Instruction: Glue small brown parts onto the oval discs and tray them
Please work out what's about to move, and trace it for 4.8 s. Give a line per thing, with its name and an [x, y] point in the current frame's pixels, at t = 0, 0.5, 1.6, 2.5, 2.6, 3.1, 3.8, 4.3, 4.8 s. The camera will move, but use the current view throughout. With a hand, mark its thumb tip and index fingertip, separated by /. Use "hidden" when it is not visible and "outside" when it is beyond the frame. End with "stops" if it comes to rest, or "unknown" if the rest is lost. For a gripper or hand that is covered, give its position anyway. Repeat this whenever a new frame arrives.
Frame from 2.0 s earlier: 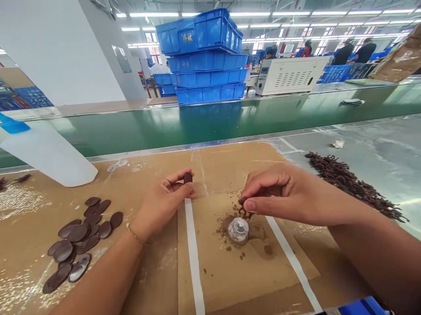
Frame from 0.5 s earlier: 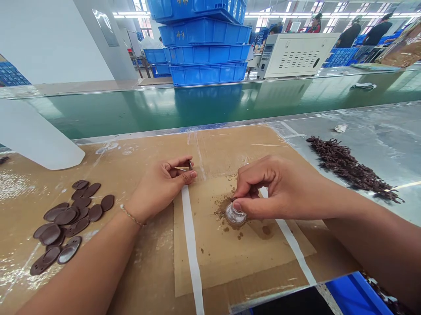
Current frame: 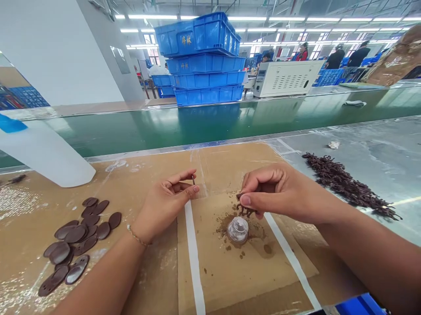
brown oval disc: [193, 179] [194, 181] [195, 180] [219, 197] [220, 197] [219, 198] [219, 201] [221, 200] [217, 202]
small brown pronged part: [243, 206] [236, 216] [239, 204] [230, 191] [230, 191] [226, 194] [223, 197] stops
left hand: [202, 186]/[196, 170] [202, 188]/[196, 173] [204, 187]/[198, 172] [223, 208]/[222, 182] [223, 209]/[222, 183] [224, 209]/[222, 184] [225, 210]/[222, 187] [226, 211]/[222, 189] [224, 215]/[220, 191]
right hand: [238, 204]/[246, 209] [238, 219]/[247, 227] [236, 204]/[246, 211] [234, 198]/[230, 194] [234, 199]/[229, 194] [230, 201]/[226, 196] [226, 201]/[228, 207] [226, 203]/[230, 210] [222, 204]/[226, 214]

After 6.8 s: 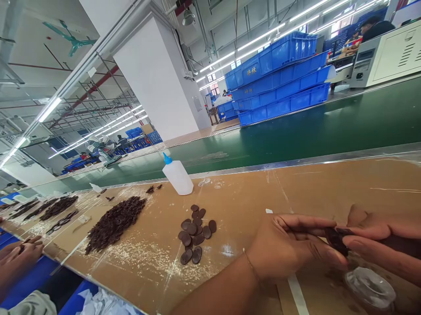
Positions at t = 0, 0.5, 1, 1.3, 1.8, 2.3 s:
left hand: [350, 254]/[334, 230] [351, 254]/[334, 228] [358, 257]/[337, 226] [356, 252]/[339, 223] stops

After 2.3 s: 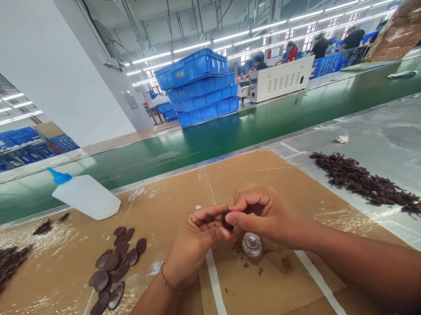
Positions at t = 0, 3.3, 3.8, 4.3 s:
brown oval disc: [141, 246] hidden hidden [195, 198]

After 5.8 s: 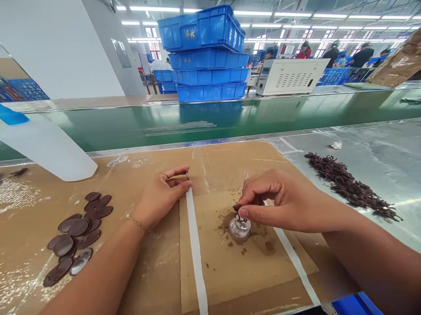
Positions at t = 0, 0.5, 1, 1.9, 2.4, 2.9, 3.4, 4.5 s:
brown oval disc: [187, 176] [188, 176] [188, 176] [223, 195] [224, 196] [221, 196] [222, 199] [218, 208]
small brown pronged part: [239, 213] [236, 216] [237, 213] [237, 187] [233, 189] [228, 193] [230, 197] [226, 199]
left hand: [197, 182]/[190, 169] [198, 183]/[191, 171] [197, 182]/[190, 170] [229, 210]/[227, 181] [231, 213]/[228, 185] [226, 207]/[220, 184] [231, 210]/[222, 188] [227, 205]/[216, 196]
right hand: [239, 213]/[243, 218] [239, 220]/[249, 228] [240, 216]/[249, 223] [240, 186]/[238, 188] [236, 195]/[236, 190] [234, 199]/[233, 200] [233, 200]/[236, 202] [229, 205]/[245, 210]

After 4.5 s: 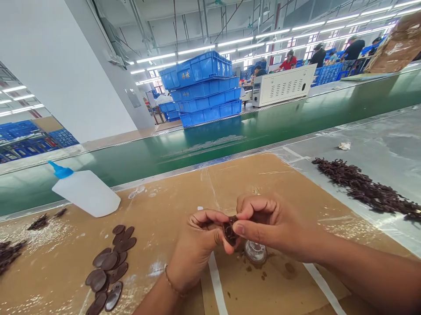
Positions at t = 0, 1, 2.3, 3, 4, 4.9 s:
left hand: [236, 229]/[226, 221] [241, 240]/[227, 223] [238, 235]/[226, 222] [237, 231]/[226, 222] stops

